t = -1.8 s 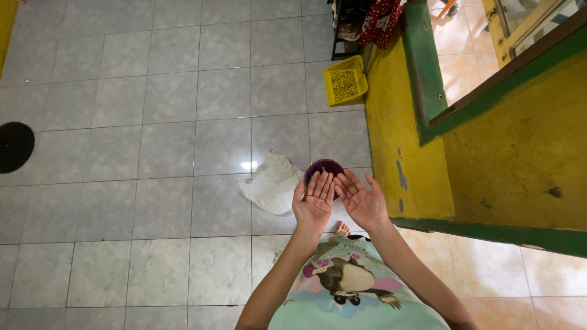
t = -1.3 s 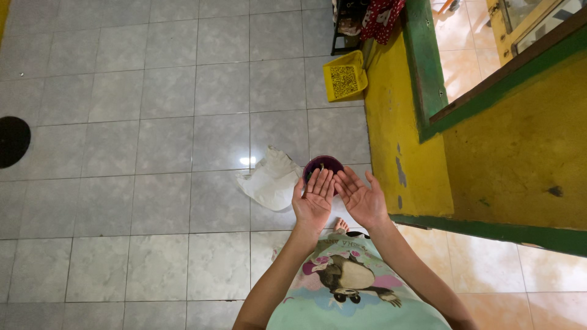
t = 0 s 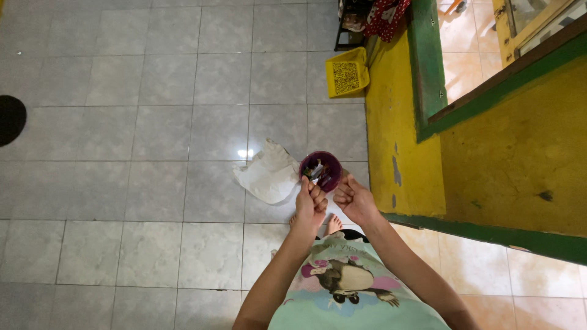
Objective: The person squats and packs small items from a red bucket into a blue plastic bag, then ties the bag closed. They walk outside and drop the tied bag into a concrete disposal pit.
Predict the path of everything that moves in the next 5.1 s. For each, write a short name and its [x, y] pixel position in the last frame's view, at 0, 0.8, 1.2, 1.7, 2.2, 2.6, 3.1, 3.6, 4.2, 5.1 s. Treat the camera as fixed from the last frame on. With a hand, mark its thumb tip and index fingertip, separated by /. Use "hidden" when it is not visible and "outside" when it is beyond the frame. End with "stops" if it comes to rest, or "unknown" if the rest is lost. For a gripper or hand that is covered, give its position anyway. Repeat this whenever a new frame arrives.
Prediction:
blue plastic bag with wrappers: [320, 171] [320, 171] [320, 171] [320, 171] [320, 171] [320, 171] [320, 171] [310, 189] [299, 194] [293, 196]
left hand: [304, 175]/[310, 189] [301, 169]/[304, 171] [314, 173]/[317, 175] [320, 165]/[324, 165] [323, 155]/[327, 155] [322, 145]/[326, 145] [314, 164]/[314, 162] [329, 188]/[330, 184] [295, 171]/[296, 170] [285, 170]/[288, 170]
right hand: [349, 172]/[347, 182] [326, 175]/[323, 173] [332, 173]/[329, 171] [326, 165]/[324, 165] [322, 158]/[321, 155] [324, 147]/[323, 143] [334, 166]/[336, 161] [338, 168]/[339, 168] [298, 187]/[299, 177] [303, 188]/[300, 182]

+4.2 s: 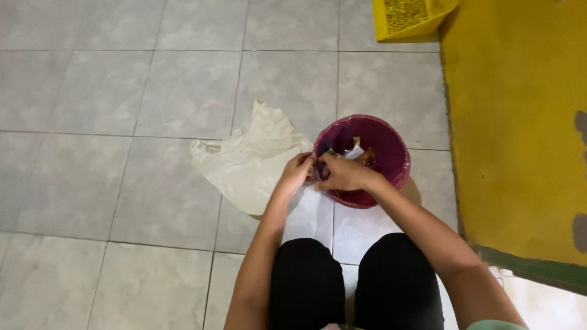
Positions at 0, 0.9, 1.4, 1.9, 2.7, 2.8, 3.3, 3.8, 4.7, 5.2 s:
blue plastic bag with wrappers: [360, 159] [348, 149] [349, 149] [347, 147] [346, 145] [346, 144] [346, 143] [343, 144] [340, 143] [352, 154]
red bucket: [361, 161] [350, 149] [351, 149] [349, 147] [348, 145] [348, 144] [347, 142] [344, 143] [342, 144] [357, 156]
left hand: [315, 151]/[318, 150] [294, 145]/[299, 146] [301, 156]/[306, 155] [299, 149]/[314, 156] [307, 154]/[308, 159] [305, 153]/[306, 156] [305, 158]/[306, 166] [301, 156]/[308, 163] [307, 160]/[306, 168] [311, 159]/[316, 163]
right hand: [320, 185]/[322, 165] [331, 188]/[325, 175] [319, 185]/[322, 176] [320, 184]/[321, 173] [320, 178]/[323, 174] [320, 181]/[322, 173] [319, 181]/[328, 176] [316, 172]/[321, 170] [315, 174]/[318, 172] [316, 168]/[315, 166]

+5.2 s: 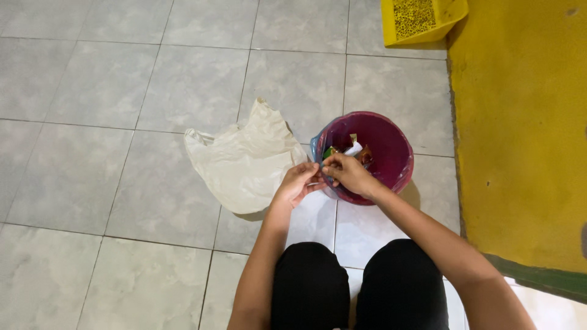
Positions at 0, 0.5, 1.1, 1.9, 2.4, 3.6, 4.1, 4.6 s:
blue plastic bag with wrappers: [360, 156] [352, 148] [350, 146] [357, 145] [356, 152] [359, 157] [364, 155] [365, 154]
red bucket: [364, 158] [355, 149] [353, 146] [360, 146] [359, 152] stops
left hand: [318, 159]/[323, 164] [310, 152]/[310, 156] [318, 156]/[316, 163] [330, 165]/[323, 167] [318, 157]/[314, 157] [327, 173]/[325, 181] [327, 175]/[326, 178] [324, 171]/[323, 170]
right hand: [323, 168]/[322, 166] [322, 181]/[330, 178] [334, 177]/[337, 176] [336, 173]/[342, 169] [326, 191]/[333, 181] [396, 142]/[395, 133] [344, 203]/[351, 195] [338, 202]/[344, 189]

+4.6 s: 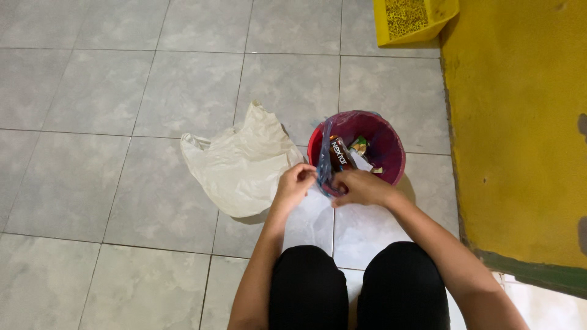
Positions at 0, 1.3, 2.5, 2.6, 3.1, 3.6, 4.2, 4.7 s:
blue plastic bag with wrappers: [360, 154] [348, 154] [342, 154] [342, 154] [338, 156] [335, 161] stops
red bucket: [357, 155] [345, 153] [342, 147] [342, 147] stops
left hand: [320, 172]/[318, 171] [314, 176]/[310, 177] [308, 163]/[291, 151] [312, 164]/[304, 159] [313, 163]/[310, 163] [310, 169]/[300, 157] [326, 187]/[319, 199] [314, 177]/[321, 178]
right hand: [334, 203]/[340, 190] [333, 201]/[340, 190] [344, 194]/[350, 186] [336, 192]/[342, 185] [350, 191]/[350, 185] [349, 194]/[349, 186] [351, 159]/[351, 153] [347, 133]/[352, 127]

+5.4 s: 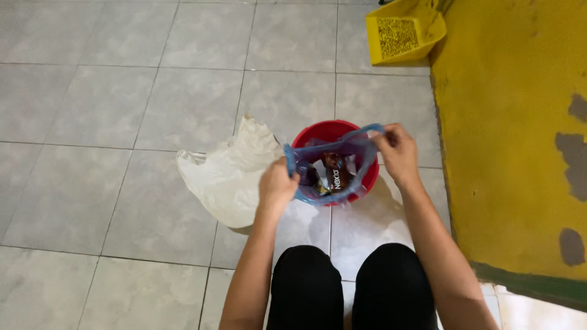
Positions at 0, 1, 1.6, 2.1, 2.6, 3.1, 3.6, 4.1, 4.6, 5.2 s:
blue plastic bag with wrappers: [332, 170] [339, 167] [347, 170] [337, 171] [337, 173] [342, 176] [337, 182] [341, 182] [336, 177] [332, 164]
left hand: [298, 169]/[287, 162] [335, 147]/[332, 140] [342, 189]/[333, 157] [331, 164]/[334, 160] [326, 151]/[318, 146] [350, 161]/[343, 147] [349, 169]/[332, 177] [341, 163]/[332, 162] [315, 146]/[332, 158] [304, 144]/[299, 166]
right hand: [372, 134]/[373, 135] [336, 165]/[345, 132] [364, 129]/[354, 134] [343, 175]/[339, 150] [353, 147]/[357, 144] [337, 181]/[328, 176] [347, 172]/[333, 160] [348, 163]/[343, 162] [347, 162]/[343, 155] [385, 139]/[383, 138]

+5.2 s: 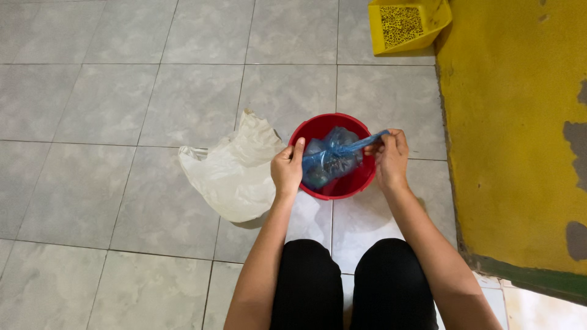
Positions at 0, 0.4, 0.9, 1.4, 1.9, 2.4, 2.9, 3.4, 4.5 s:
left hand: [302, 139]/[297, 161] [303, 140]/[296, 161] [318, 149]/[317, 156] [322, 152]/[316, 142] [310, 139]/[313, 140] [312, 146]/[310, 141] [308, 148]/[306, 139] [324, 152]/[321, 139] [350, 169]/[346, 149]
right hand: [386, 132]/[383, 131] [393, 130]/[392, 129] [361, 139]/[355, 146] [361, 142]/[354, 142] [361, 142]/[358, 141] [370, 138]/[367, 139] [350, 151]/[351, 150] [340, 161]/[337, 151] [346, 152]/[352, 159]

